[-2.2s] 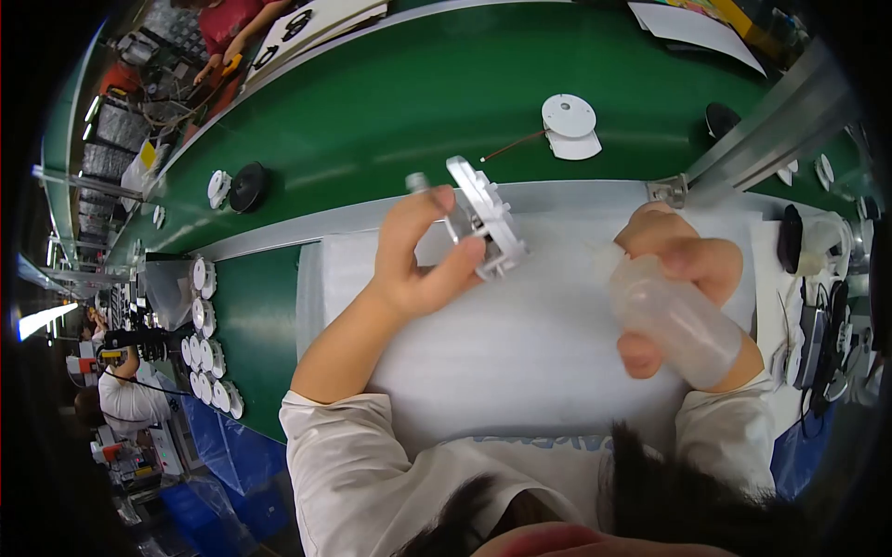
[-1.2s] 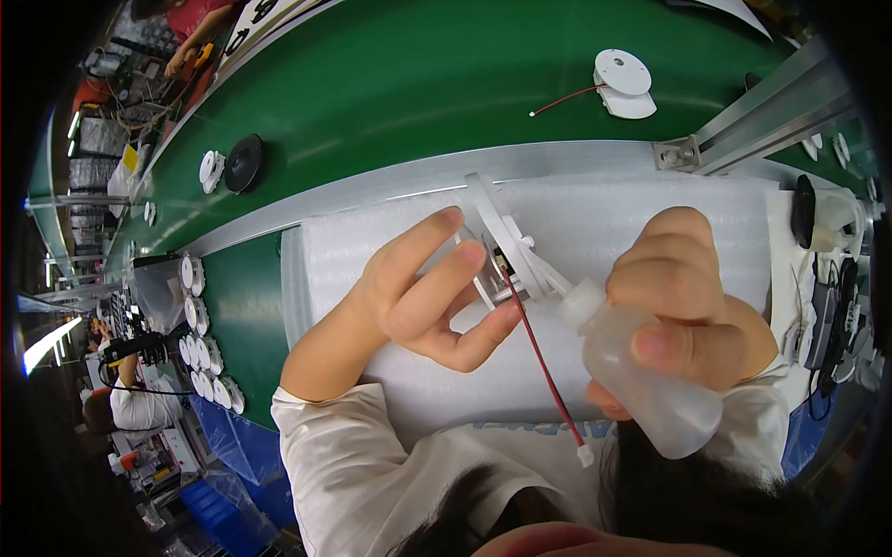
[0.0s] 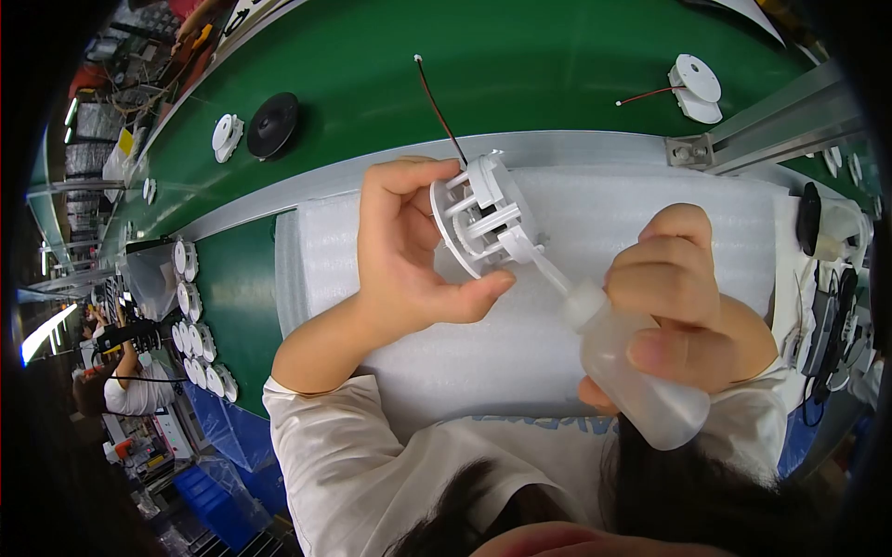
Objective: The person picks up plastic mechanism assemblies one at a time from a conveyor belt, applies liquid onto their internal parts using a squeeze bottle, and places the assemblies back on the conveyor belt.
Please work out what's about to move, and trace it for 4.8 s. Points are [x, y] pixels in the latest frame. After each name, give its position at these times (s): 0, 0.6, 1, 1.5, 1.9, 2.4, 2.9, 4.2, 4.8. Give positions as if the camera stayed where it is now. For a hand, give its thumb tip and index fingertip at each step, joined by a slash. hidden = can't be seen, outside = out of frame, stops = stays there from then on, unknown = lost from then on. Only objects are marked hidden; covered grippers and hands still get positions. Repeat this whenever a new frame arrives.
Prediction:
translucent squeeze bottle: [636, 370] [626, 359] [639, 350] [638, 145] [629, 130] [667, 175] [661, 362] [634, 395] [628, 376]
white plastic mechanism assembly with wire: [484, 214] [468, 192] [425, 130] [470, 56] stops
white plastic mechanism assembly with wire: [227, 136] [227, 136] [227, 136] [227, 136] [269, 107] [274, 61] [497, 217] [480, 219] [475, 226]
left hand: [507, 285]/[448, 166] [438, 215]/[466, 163] [376, 117]/[440, 105] [517, 16]/[446, 12] [296, 115]/[273, 98] [341, 84]/[275, 52] [486, 270]/[506, 197] [513, 287]/[440, 185] [503, 312]/[448, 194]
right hand: [574, 390]/[640, 346] [579, 353]/[626, 337] [579, 377]/[639, 314] [649, 135]/[609, 110] [640, 111]/[601, 100] [669, 192]/[639, 119] [595, 412]/[664, 334] [581, 435]/[640, 392] [579, 409]/[630, 357]

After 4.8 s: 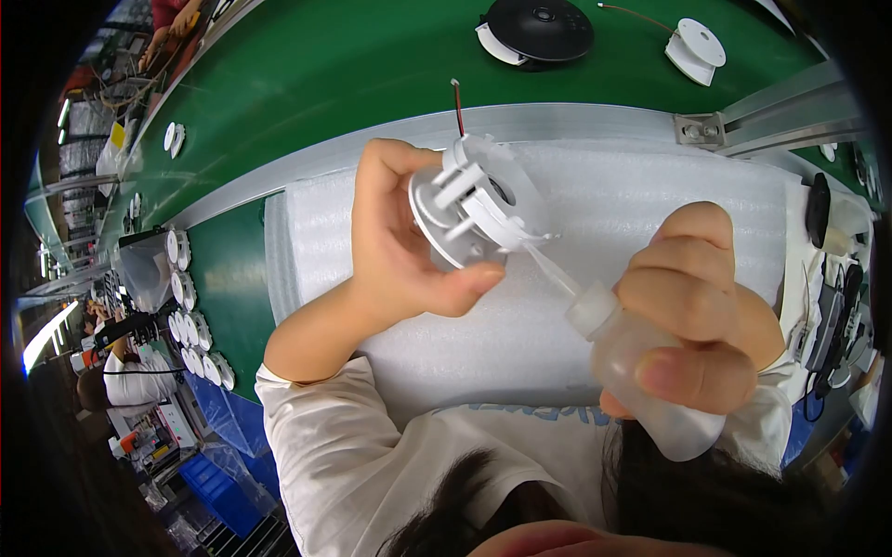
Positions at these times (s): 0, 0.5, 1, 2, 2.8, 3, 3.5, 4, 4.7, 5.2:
translucent squeeze bottle: [649, 379] [640, 374] [600, 118] [603, 106] [595, 110] [595, 111] [756, 272] [661, 405] [642, 405] [619, 401]
white plastic mechanism assembly with wire: [477, 203] [459, 188] [278, 81] [413, 63] stops
white plastic mechanism assembly with wire: [174, 138] [174, 138] [174, 138] [174, 138] [149, 145] [163, 141] [406, 139] [497, 207] stops
left hand: [508, 298]/[445, 167] [411, 219]/[461, 149] [324, 75]/[275, 84] [240, 85]/[223, 94] [236, 94]/[217, 119] [250, 95]/[233, 112] [456, 198]/[331, 106] [484, 265]/[499, 187] [485, 253]/[466, 173] [504, 260]/[436, 154]
right hand: [593, 412]/[655, 360] [575, 403]/[644, 360] [624, 80]/[583, 101] [625, 70]/[583, 100] [612, 72]/[567, 101] [609, 75]/[565, 103] [761, 338]/[716, 181] [577, 426]/[667, 385] [568, 391]/[641, 379] [567, 412]/[625, 405]

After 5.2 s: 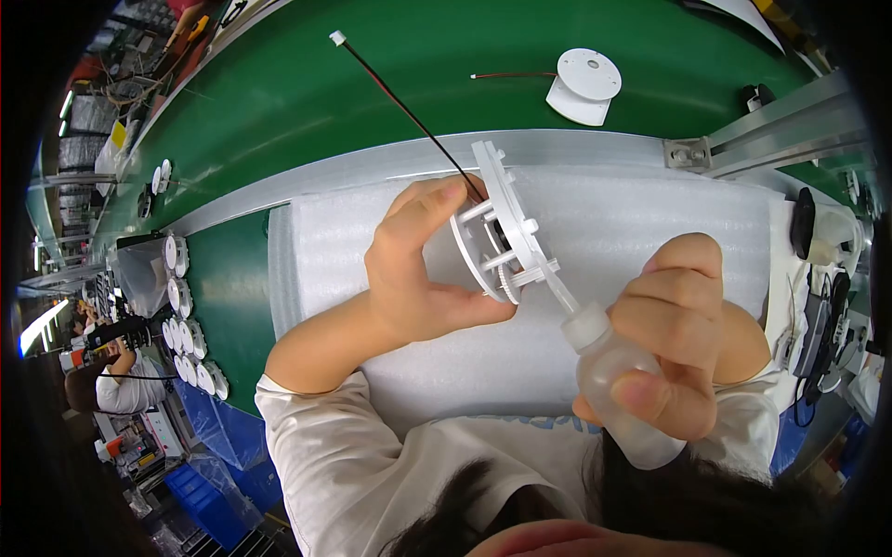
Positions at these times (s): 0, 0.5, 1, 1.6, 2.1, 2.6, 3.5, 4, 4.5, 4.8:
translucent squeeze bottle: [624, 390] [630, 383] [625, 376] [663, 225] [607, 142] [602, 136] stops
white plastic mechanism assembly with wire: [502, 226] [491, 230] [484, 207] [398, 101] [356, 100] [593, 72] stops
white plastic mechanism assembly with wire: [162, 175] [162, 175] [162, 175] [162, 175] [162, 175] [162, 175] [162, 175] [322, 67] [324, 73] [307, 95]
left hand: [511, 275]/[461, 175] [514, 288]/[466, 183] [487, 249]/[493, 182] [415, 124]/[380, 92] [390, 91]/[336, 81] [253, 133]/[225, 144] [298, 110]/[289, 93] [278, 135]/[270, 144] [325, 92]/[324, 95] [315, 103]/[278, 109]
right hand: [576, 406]/[632, 389] [579, 406]/[640, 389] [582, 383]/[629, 375] [681, 210]/[635, 177] [631, 106]/[581, 128] [625, 100]/[576, 121] [620, 105]/[580, 124] [621, 109]/[577, 134] stops

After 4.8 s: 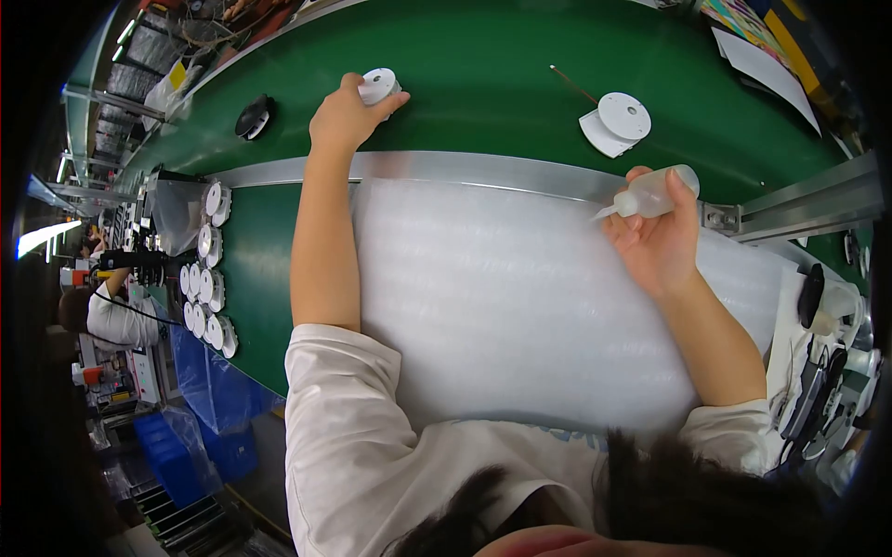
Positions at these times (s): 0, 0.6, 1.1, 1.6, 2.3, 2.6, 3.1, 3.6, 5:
translucent squeeze bottle: [655, 192] [654, 192] [737, 279] [707, 364] [697, 370] [690, 376] [678, 380] [681, 370] [625, 221]
white plastic mechanism assembly with wire: [378, 89] [392, 101] [538, 87] [620, 218] [615, 218] [621, 207] [599, 210] [591, 217] [528, 101]
left hand: [404, 97]/[364, 92] [417, 102]/[376, 91] [533, 137]/[465, 61] [543, 275]/[590, 207] [547, 285]/[593, 203] [556, 247]/[579, 171] [571, 269]/[562, 153] [578, 272]/[556, 175] [515, 98]/[493, 78]
right hand: [673, 171]/[635, 181] [671, 174]/[638, 179] [730, 307]/[733, 210] [646, 415]/[724, 332] [631, 370]/[704, 334] [631, 377]/[703, 349] [630, 392]/[692, 377] [636, 377]/[693, 358] [588, 257]/[608, 192]

